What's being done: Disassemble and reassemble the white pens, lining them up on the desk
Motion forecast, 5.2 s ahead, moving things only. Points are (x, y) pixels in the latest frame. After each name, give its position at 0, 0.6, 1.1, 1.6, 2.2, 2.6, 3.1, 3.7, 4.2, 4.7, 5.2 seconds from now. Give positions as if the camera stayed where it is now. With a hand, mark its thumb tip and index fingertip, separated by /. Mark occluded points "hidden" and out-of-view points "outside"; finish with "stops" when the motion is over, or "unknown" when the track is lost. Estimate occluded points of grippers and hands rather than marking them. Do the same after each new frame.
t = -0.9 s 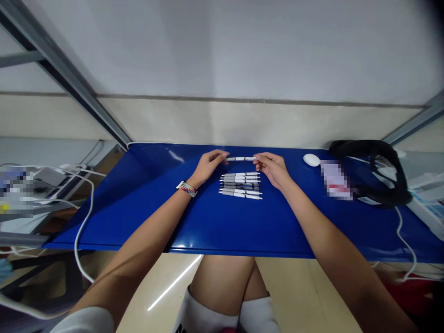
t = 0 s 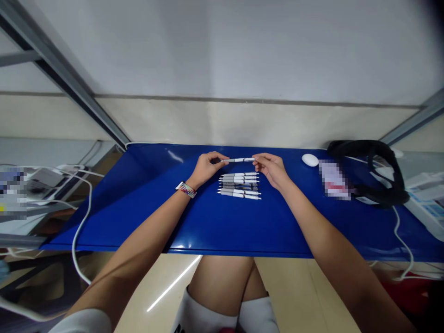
right hand: (254, 157)/(254, 157) (261, 153)/(255, 150) (262, 154)/(257, 150) (263, 151)/(257, 150) stops

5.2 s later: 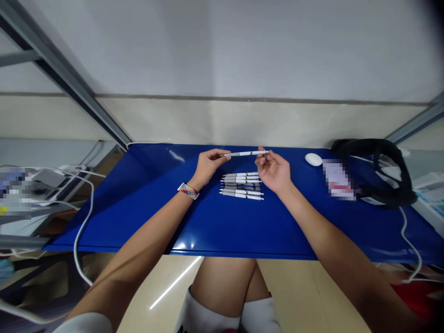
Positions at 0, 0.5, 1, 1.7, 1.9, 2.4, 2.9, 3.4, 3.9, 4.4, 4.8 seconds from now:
white pen with grey grip: (246, 154) (247, 154) (247, 153) (244, 154) (245, 154) (245, 154) (244, 159) (244, 170) stops
left hand: (232, 157)/(230, 153) (233, 158)/(231, 153) (232, 157)/(230, 153) (232, 158)/(230, 153) (233, 158)/(231, 154) (233, 159)/(231, 154) (233, 161)/(231, 157) (233, 168)/(234, 171) (233, 169)/(235, 172) (231, 159)/(235, 161) (227, 167)/(234, 163)
right hand: (267, 151)/(263, 148) (267, 151)/(265, 147) (268, 150)/(263, 148) (265, 151)/(263, 148) (266, 150)/(264, 148) (266, 148)/(263, 149) (257, 160)/(256, 158) (257, 168)/(255, 170) (256, 169)/(255, 171) (256, 166)/(251, 162) (253, 171)/(249, 166)

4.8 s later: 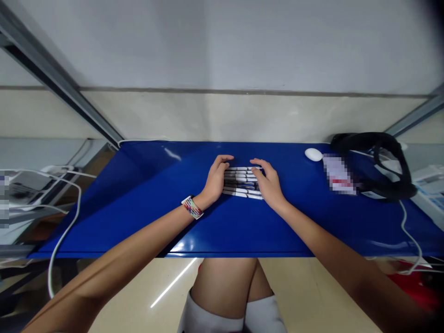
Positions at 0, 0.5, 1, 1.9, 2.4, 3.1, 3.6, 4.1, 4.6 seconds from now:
white pen with grey grip: (241, 194) (241, 194) (241, 194) (238, 199) (248, 172) (245, 154) (244, 154) stops
left hand: (226, 164)/(234, 160) (224, 165)/(231, 163) (225, 163)/(229, 161) (225, 157)/(228, 159) (240, 169)/(240, 171) (234, 153)/(234, 154) (234, 154)/(233, 156) (231, 150)/(230, 157) (230, 153)/(228, 164)
right hand: (253, 167)/(249, 162) (250, 169)/(246, 166) (252, 169)/(247, 169) (239, 201)/(243, 203) (248, 172)/(250, 172) (259, 152)/(258, 152) (256, 152)/(255, 150) stops

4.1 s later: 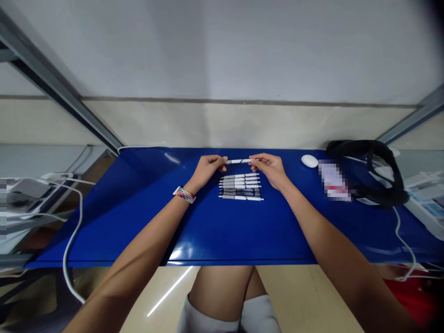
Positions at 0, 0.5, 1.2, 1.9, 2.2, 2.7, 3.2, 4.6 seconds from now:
white pen with grey grip: (239, 161) (239, 162) (240, 160) (240, 159) (244, 157) (249, 157) (252, 156) (240, 161)
left hand: (229, 158)/(228, 165) (228, 161)/(226, 171) (226, 159)/(227, 160) (226, 159)/(225, 165) (222, 158)/(223, 156) (221, 157)/(221, 161) (220, 155)/(220, 163) (226, 160)/(224, 171)
right hand: (251, 161)/(250, 158) (253, 162)/(252, 158) (254, 160)/(253, 157) (256, 158)/(255, 156) (261, 154)/(259, 155) (266, 151)/(264, 154) (269, 150)/(267, 154) (256, 158)/(254, 158)

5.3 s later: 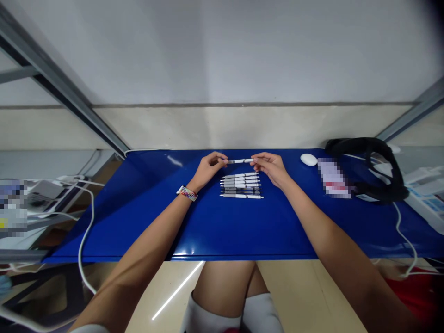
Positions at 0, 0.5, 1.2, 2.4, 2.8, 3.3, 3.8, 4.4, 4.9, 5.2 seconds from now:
left hand: (230, 163)/(227, 160) (230, 164)/(228, 153) (231, 167)/(226, 144) (231, 168)/(231, 166) (231, 162)/(227, 158) stops
right hand: (252, 159)/(252, 158) (252, 160)/(251, 158) (251, 160)/(251, 159) (252, 160)/(251, 160) (261, 152)/(251, 153) (259, 151)/(253, 150) (260, 150)/(254, 150) (259, 149)/(255, 152) (262, 147)/(254, 150) (261, 151)/(256, 151)

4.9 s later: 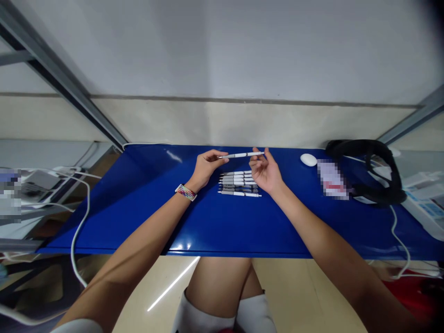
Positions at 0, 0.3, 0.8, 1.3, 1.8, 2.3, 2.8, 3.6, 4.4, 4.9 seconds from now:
right hand: (263, 145)/(254, 148) (261, 149)/(256, 149) (261, 149)/(256, 148) (264, 153)/(258, 149) (265, 154)/(258, 148) (262, 155)/(257, 148) stops

